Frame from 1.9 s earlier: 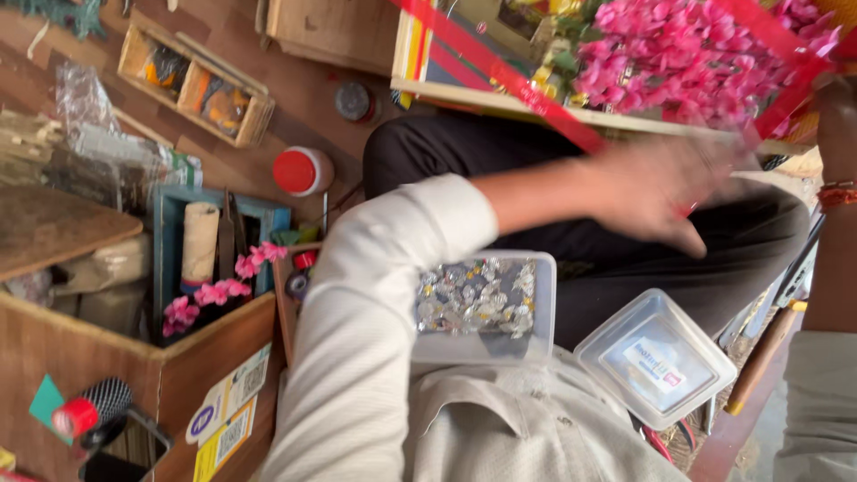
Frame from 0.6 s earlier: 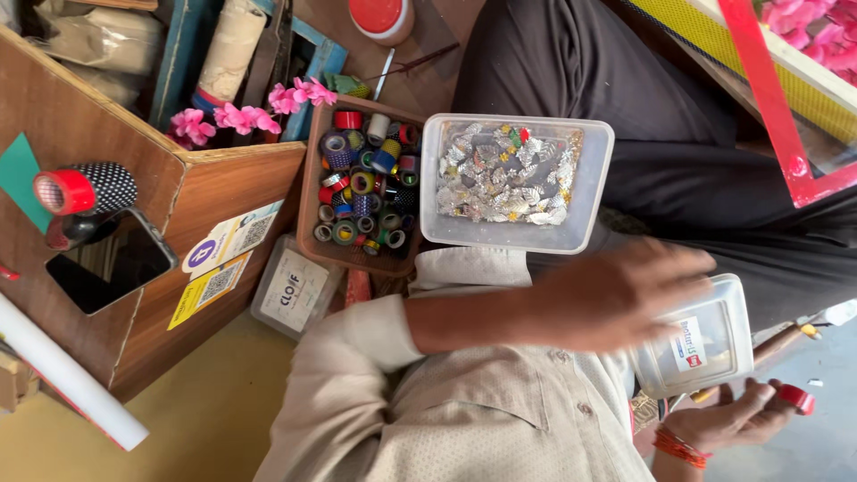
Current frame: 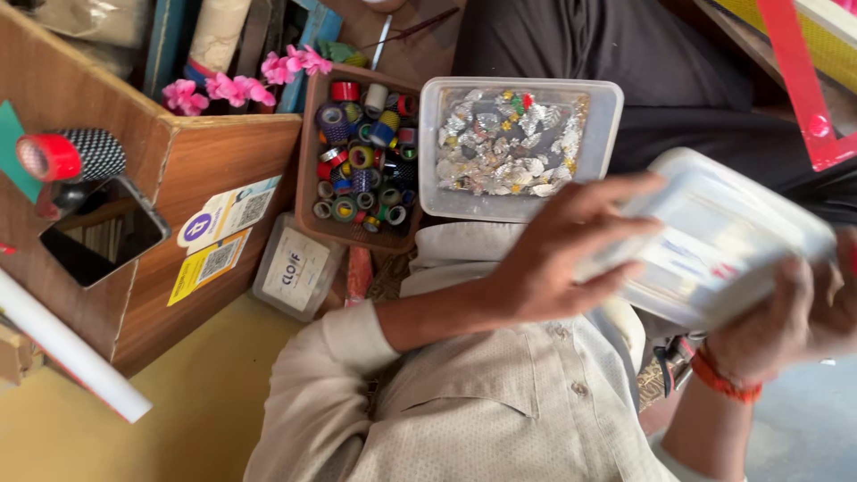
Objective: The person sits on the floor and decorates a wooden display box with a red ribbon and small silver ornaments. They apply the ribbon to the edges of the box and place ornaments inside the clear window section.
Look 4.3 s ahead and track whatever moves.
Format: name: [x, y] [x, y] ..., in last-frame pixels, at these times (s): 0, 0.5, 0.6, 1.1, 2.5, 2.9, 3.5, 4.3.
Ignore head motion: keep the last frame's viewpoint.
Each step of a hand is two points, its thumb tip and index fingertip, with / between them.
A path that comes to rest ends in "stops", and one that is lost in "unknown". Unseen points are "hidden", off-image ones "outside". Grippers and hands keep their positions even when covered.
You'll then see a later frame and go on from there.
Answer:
clear plastic lid with BroZeet label: [703, 241] [526, 152] [526, 151] [527, 149] hidden hidden hidden hidden
red tape roll: [751, 252] [675, 85] [681, 91] [678, 91] hidden [80, 124] [112, 137] [148, 152]
left hand: [629, 268]/[645, 230] [446, 169]/[430, 142] [444, 168]/[427, 143] [449, 161]/[432, 106] [435, 209]/[400, 187] [483, 201]/[479, 185] [346, 173]/[342, 153] [550, 156]/[588, 137]
right hand: [781, 257]/[834, 233] [599, 142]/[668, 87] [600, 145]/[676, 89] [607, 141]/[670, 94] unknown

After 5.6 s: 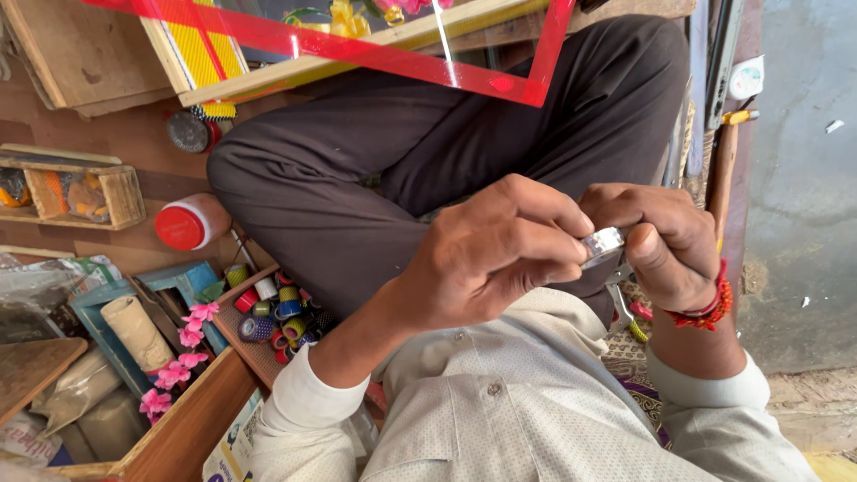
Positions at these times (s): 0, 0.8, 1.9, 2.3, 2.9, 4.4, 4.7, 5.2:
shiny silver tape roll: [601, 245] [594, 278] [578, 273] [579, 273] [578, 282] [571, 284] [587, 277] [579, 282]
left hand: [578, 268]/[578, 255] [569, 302]/[565, 305] [553, 292]/[549, 295] [553, 301]/[540, 311] [562, 318]/[535, 321] [519, 285]/[507, 297] [531, 294]/[525, 290] [559, 306]/[520, 310]
right hand: [643, 237]/[595, 246] [626, 270]/[603, 265] [600, 264]/[588, 256] [609, 252]/[583, 262] [605, 254]/[581, 270] [574, 247]/[574, 279] [602, 232]/[582, 272] [609, 233]/[584, 275]

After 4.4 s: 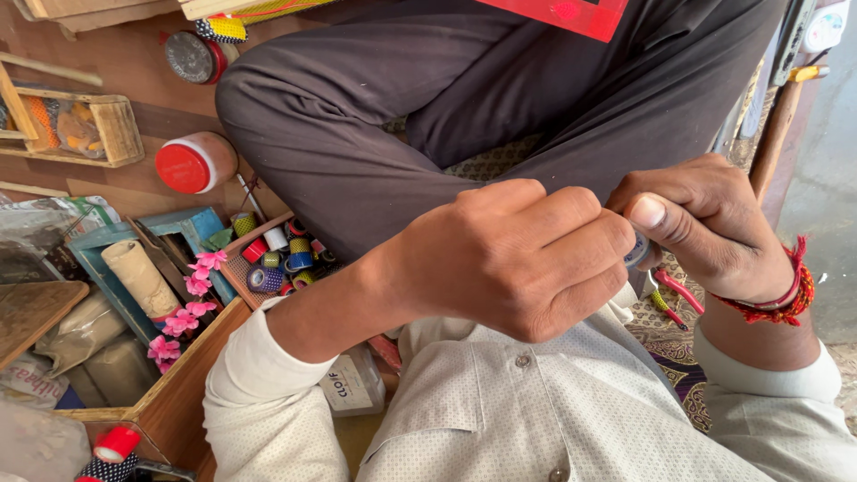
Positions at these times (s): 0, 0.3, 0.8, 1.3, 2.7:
shiny silver tape roll: [635, 246] [645, 240] [647, 245] [647, 250] [618, 239]
left hand: [584, 245]/[569, 257] [601, 255]/[601, 251] [630, 271]/[595, 273] [627, 283]/[620, 263] [591, 279]/[604, 217]
right hand: [637, 205]/[625, 242] [673, 190]/[636, 235] [680, 192]/[638, 238] [680, 200]/[634, 238] [658, 179]/[620, 231]

